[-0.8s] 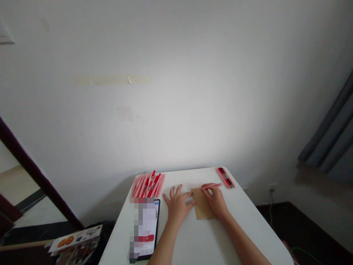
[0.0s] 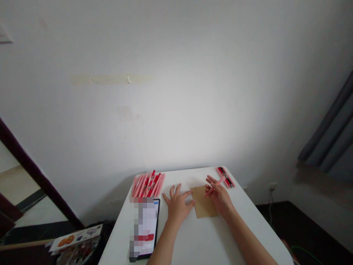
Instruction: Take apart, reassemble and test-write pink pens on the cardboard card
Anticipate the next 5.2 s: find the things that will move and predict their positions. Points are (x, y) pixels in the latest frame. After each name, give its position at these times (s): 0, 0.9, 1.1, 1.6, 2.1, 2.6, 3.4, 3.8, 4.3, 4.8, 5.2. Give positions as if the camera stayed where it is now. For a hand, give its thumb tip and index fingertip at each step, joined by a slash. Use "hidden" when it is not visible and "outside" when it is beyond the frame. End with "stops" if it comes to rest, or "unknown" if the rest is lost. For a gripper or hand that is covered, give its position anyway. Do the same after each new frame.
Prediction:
pink pen: (216, 185) (216, 189) (215, 190) (211, 187) (203, 187) (197, 192) (210, 182) (218, 178) (222, 175) stops
brown cardboard card: (204, 202) (204, 201) (200, 196) (194, 188) stops
left hand: (194, 202)/(191, 192) (195, 204)/(191, 192) (193, 201)/(190, 190) (185, 192)/(185, 186) (188, 187)/(188, 179) (190, 188)/(193, 187) (198, 175)/(200, 175) (208, 170)/(208, 169) (215, 171)/(214, 169) (217, 173)/(216, 170) (218, 172)/(217, 171)
right hand: (211, 182)/(210, 177) (226, 177)/(216, 187) (222, 177)/(211, 181) (211, 182)/(209, 178) (203, 188)/(200, 184) (200, 193)/(196, 193) (220, 188)/(217, 188) (227, 186)/(224, 185) (226, 181)/(224, 183) (229, 180)/(226, 183) (225, 180)/(224, 184)

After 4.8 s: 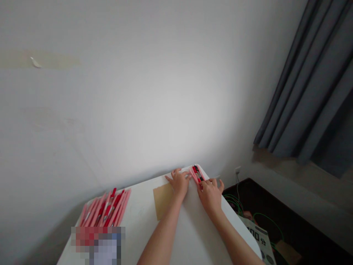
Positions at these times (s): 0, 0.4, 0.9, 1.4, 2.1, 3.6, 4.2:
left hand: (190, 177)/(188, 173) (190, 176)/(189, 174) (190, 176)/(189, 176) (192, 180)/(191, 178) (191, 180)/(193, 176) (191, 181)/(192, 174) (171, 188)/(172, 184)
right hand: (201, 184)/(199, 187) (197, 185)/(197, 189) (200, 186)/(199, 187) (201, 185)/(203, 187) (202, 185)/(202, 185) (204, 184)/(202, 180) (188, 191)/(184, 189)

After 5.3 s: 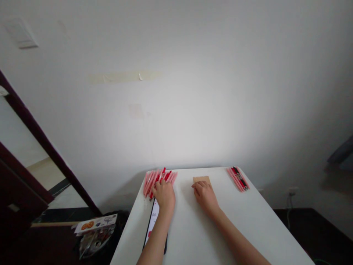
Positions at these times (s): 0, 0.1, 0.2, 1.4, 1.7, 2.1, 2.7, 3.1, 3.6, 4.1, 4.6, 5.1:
left hand: (168, 185)/(168, 185) (167, 185)/(168, 185) (168, 184)/(168, 185) (201, 191)/(202, 191) (200, 192)/(201, 191) (196, 193)/(198, 189) (198, 193)/(199, 191) (196, 192)/(199, 191) (195, 193)/(199, 192) (196, 193)/(198, 193) (195, 192)/(197, 194) (197, 191)/(198, 189)
right hand: (196, 189)/(191, 188) (197, 189)/(192, 187) (197, 189)/(192, 188) (218, 189)/(214, 183) (217, 190)/(214, 187) (218, 190)/(215, 188) (218, 189)/(215, 190) (217, 190)/(215, 190) (217, 188)/(215, 188) stops

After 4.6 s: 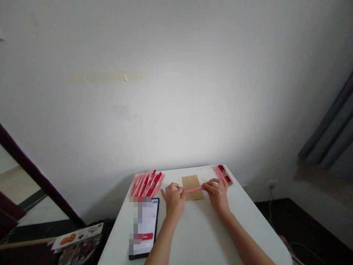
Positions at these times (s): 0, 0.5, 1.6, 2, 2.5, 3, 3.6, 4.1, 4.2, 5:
left hand: (183, 191)/(185, 193) (184, 191)/(185, 189) (184, 192)/(185, 189) (182, 191)/(185, 192) (184, 191)/(185, 189) (183, 189)/(184, 193) (183, 190)/(184, 191) (185, 191)/(184, 186) stops

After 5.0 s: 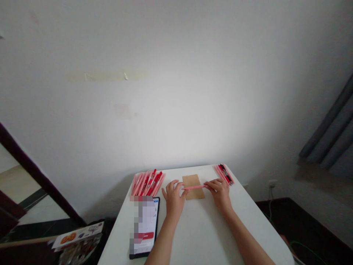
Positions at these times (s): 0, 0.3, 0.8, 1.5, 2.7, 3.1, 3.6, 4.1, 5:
pink pen (barrel): (196, 187) (197, 187) (201, 185) (206, 182) (206, 181) (206, 181) (205, 181) (205, 181) (197, 190)
pink pen grip section with white refill: hidden hidden (186, 187) (186, 185) (178, 182) stops
left hand: (185, 190)/(185, 185) (183, 190)/(184, 188) (181, 188)/(182, 188) (179, 186)/(179, 187) (172, 186)/(171, 189) (174, 190)/(173, 190) (175, 191)/(173, 191) (177, 192)/(174, 191) (188, 197)/(188, 192)
right hand: (206, 184)/(204, 184) (206, 184)/(204, 183) (208, 184)/(205, 183) (211, 182)/(209, 181) (212, 180)/(210, 181) (212, 180)/(210, 181) (212, 180)/(210, 182) (211, 181)/(209, 182) (202, 189)/(199, 187)

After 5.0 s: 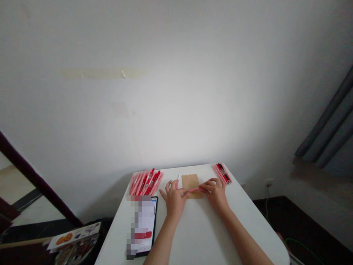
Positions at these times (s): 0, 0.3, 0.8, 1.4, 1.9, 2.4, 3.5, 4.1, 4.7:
left hand: (187, 196)/(187, 191) (187, 195)/(187, 192) (187, 194)/(187, 192) (184, 191)/(184, 191) (180, 189)/(181, 189) (180, 190)/(180, 189) (189, 194)/(189, 191) stops

